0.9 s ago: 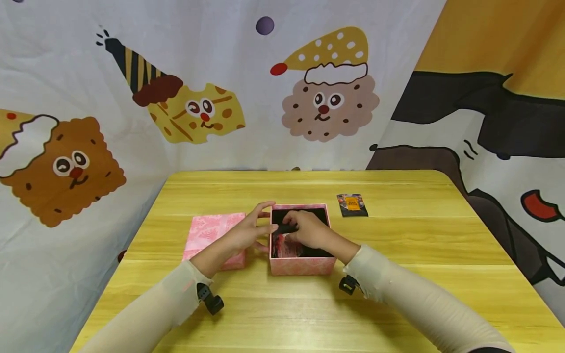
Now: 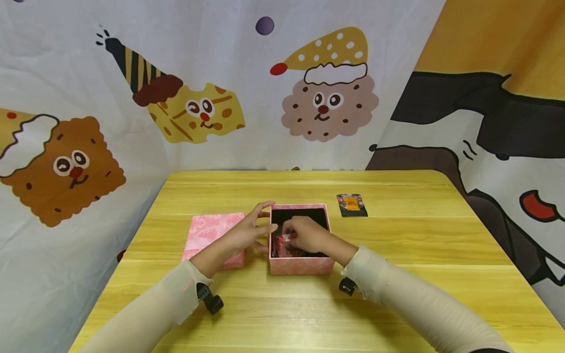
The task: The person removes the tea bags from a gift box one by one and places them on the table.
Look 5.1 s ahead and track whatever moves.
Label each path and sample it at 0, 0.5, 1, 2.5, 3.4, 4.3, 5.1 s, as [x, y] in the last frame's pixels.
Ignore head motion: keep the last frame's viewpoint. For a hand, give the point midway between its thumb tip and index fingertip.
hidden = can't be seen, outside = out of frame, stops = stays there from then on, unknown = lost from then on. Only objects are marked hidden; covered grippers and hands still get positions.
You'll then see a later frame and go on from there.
pink and black tea bag: [283, 246] [283, 245] [287, 235] [316, 208] [347, 205] [355, 213] [357, 225]
right hand: [286, 242] [282, 245] [282, 232] [313, 198] [344, 193] [352, 202] [356, 213]

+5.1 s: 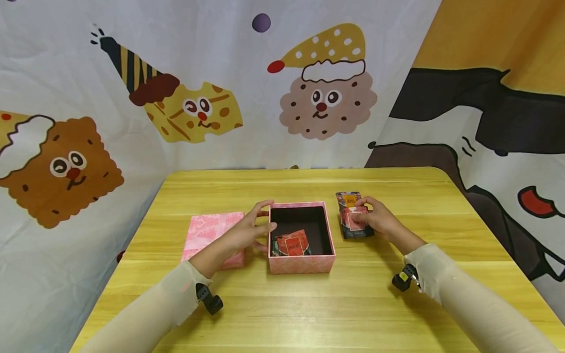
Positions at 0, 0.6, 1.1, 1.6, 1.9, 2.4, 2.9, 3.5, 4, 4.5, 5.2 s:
right hand: [355, 211] [355, 215] [355, 219] [356, 221] [358, 219] [353, 217] [347, 215] [339, 214] [334, 215] [328, 217] [311, 219]

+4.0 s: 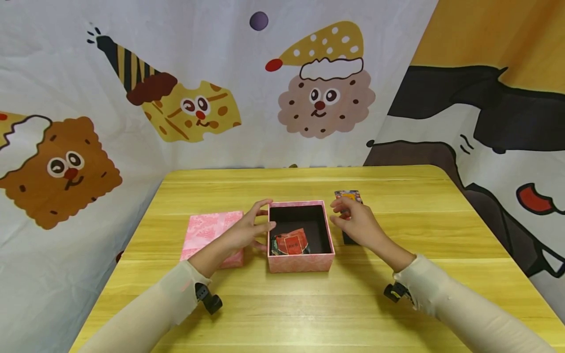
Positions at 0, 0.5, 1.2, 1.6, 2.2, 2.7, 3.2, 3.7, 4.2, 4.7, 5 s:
red and black tea bag: [290, 242] [290, 242] [290, 242] [290, 242] [290, 242] [290, 242] [290, 242] [284, 241] [283, 242] [284, 238] [284, 230]
right hand: [332, 213] [326, 215] [310, 217] [298, 220] [284, 220] [281, 230] [284, 228] [281, 233] [280, 244] [280, 235] [280, 226]

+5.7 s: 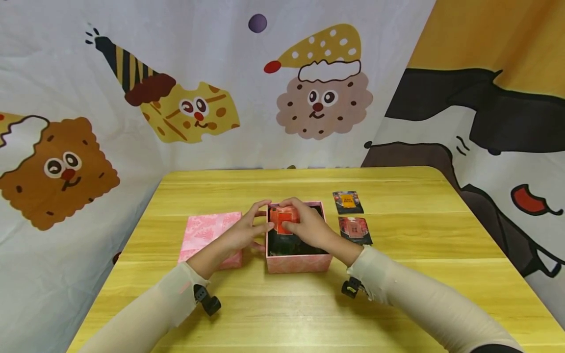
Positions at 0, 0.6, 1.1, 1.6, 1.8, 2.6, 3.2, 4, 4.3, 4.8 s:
red and black tea bag: [285, 223] [293, 218] [303, 215] [317, 211] [322, 210] [345, 212] [357, 217] [360, 231] [361, 237] [360, 247]
right hand: [281, 215] [289, 209] [300, 205] [316, 201] [321, 201] [344, 201] [358, 203] [362, 218] [361, 224] [360, 234]

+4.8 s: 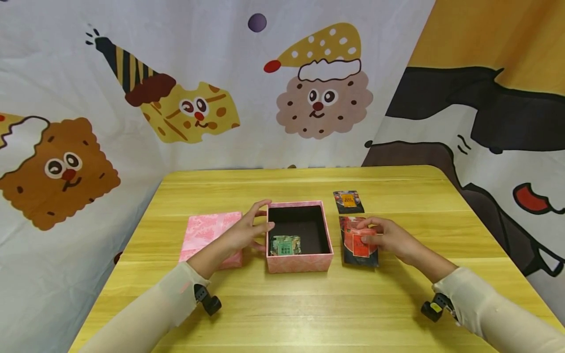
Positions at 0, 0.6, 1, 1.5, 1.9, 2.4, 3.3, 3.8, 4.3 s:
red and black tea bag: [361, 247] [361, 260] stops
right hand: [361, 234] [360, 249] [362, 254] [363, 256] [364, 257] [360, 249] [349, 242] [340, 235] [333, 231]

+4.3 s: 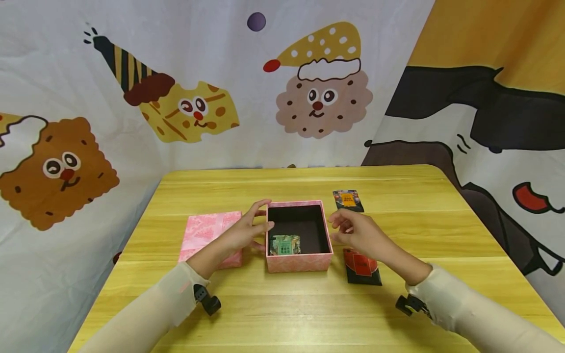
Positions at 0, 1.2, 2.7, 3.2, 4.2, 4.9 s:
green and black tea bag: [285, 245] [285, 245] [285, 245] [282, 244] [282, 237] [286, 221]
right hand: [332, 231] [297, 232] [278, 242] [280, 240] [282, 234] [285, 213]

